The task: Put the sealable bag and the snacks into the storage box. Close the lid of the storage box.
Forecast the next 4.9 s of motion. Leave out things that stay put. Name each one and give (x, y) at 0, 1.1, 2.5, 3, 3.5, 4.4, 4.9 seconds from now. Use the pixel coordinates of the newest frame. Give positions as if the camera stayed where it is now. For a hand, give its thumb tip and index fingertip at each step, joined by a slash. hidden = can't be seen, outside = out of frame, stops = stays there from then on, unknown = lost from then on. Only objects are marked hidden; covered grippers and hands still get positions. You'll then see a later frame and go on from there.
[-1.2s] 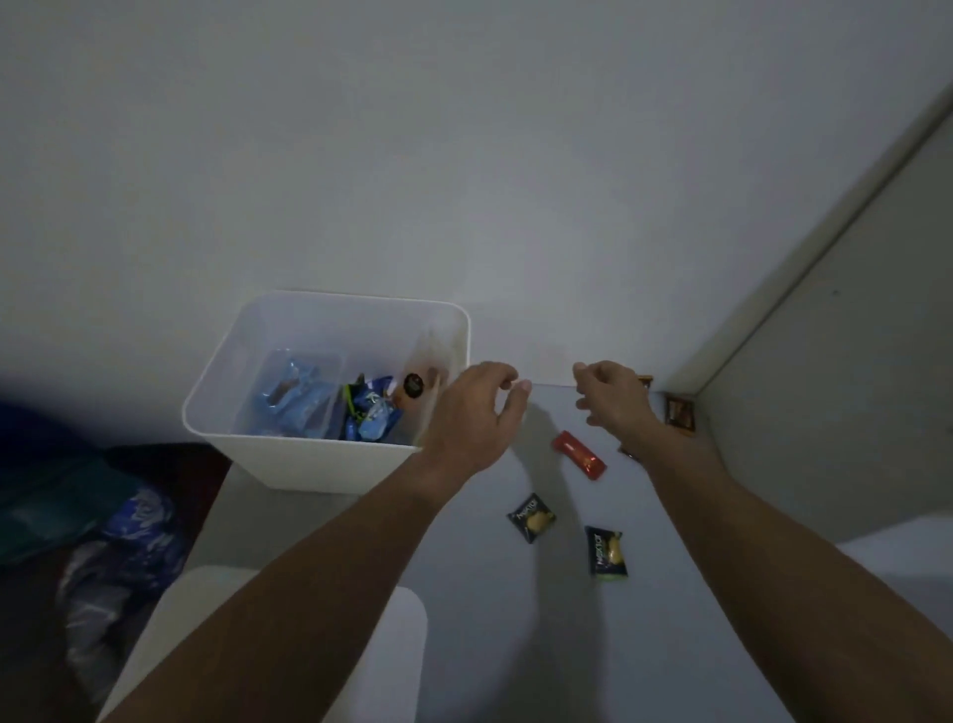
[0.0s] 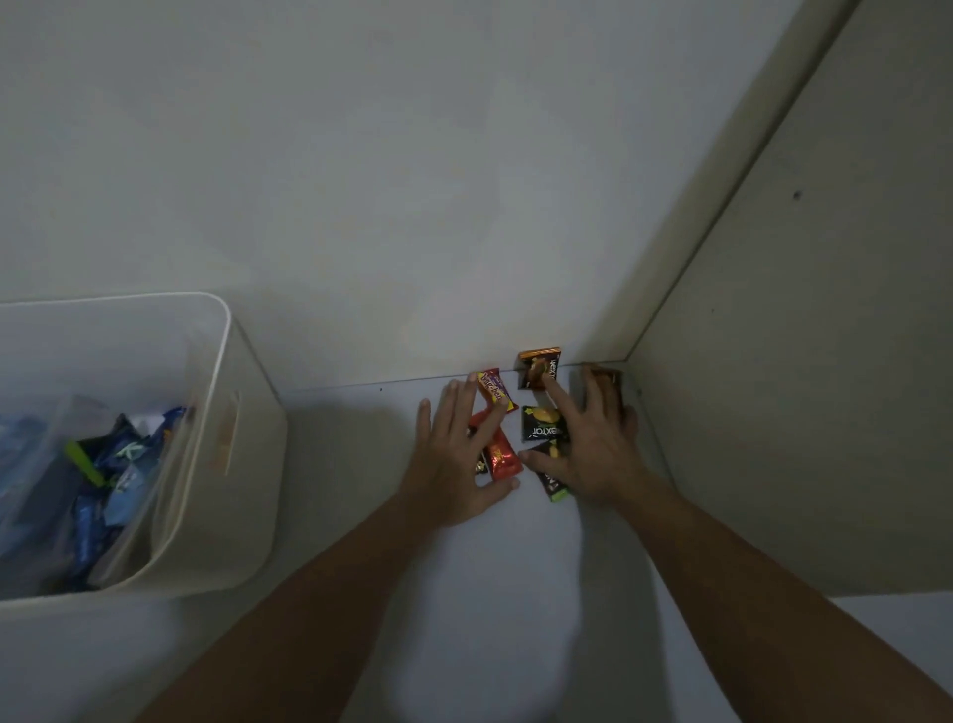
bunch of red and yellow snack packets: (493, 432) (468, 467) (40, 330) (41, 477) (41, 477) (41, 477) hidden
bunch of black and brown snack packets: (548, 422) (539, 431) (203, 308) (124, 463) (124, 463) (124, 463) hidden
white storage box lid: outside outside outside outside outside outside (178, 544)
left hand: (518, 479)/(500, 404) (468, 485)/(448, 481) outside outside outside outside outside
right hand: (521, 454)/(548, 374) (553, 479)/(550, 449) (61, 278)/(141, 321) outside/(48, 370) outside outside outside

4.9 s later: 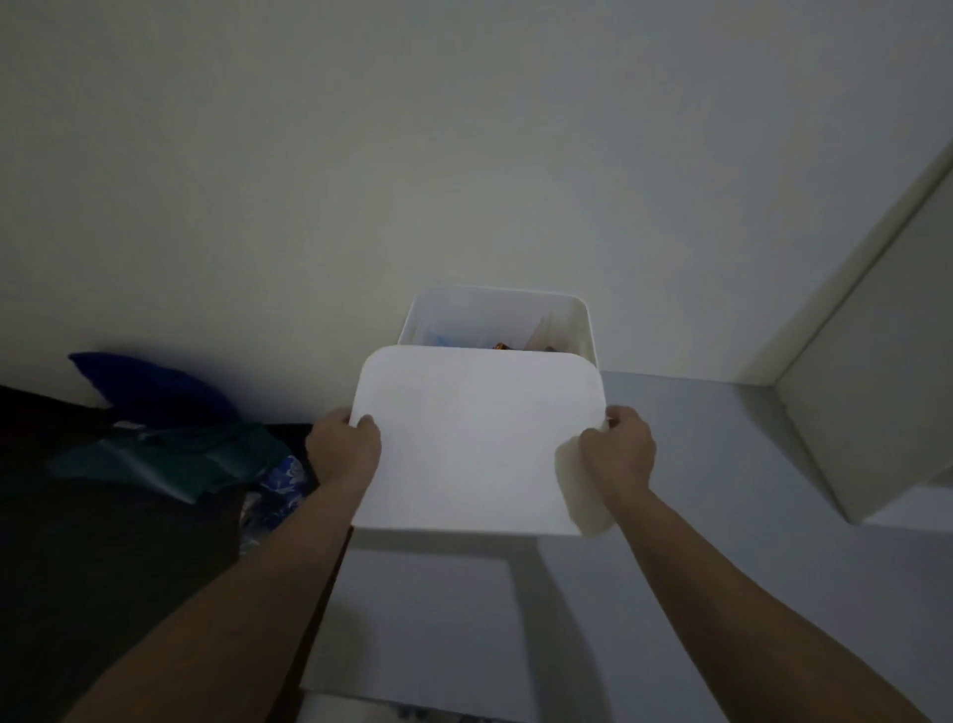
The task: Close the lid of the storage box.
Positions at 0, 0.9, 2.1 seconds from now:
white storage box lid: (479, 440) (496, 370) (501, 382)
left hand: (361, 423)/(366, 433) (410, 315)/(410, 311) (437, 324)/(424, 308)
right hand: (596, 437)/(601, 422) (592, 333)/(586, 336) (556, 338)/(580, 332)

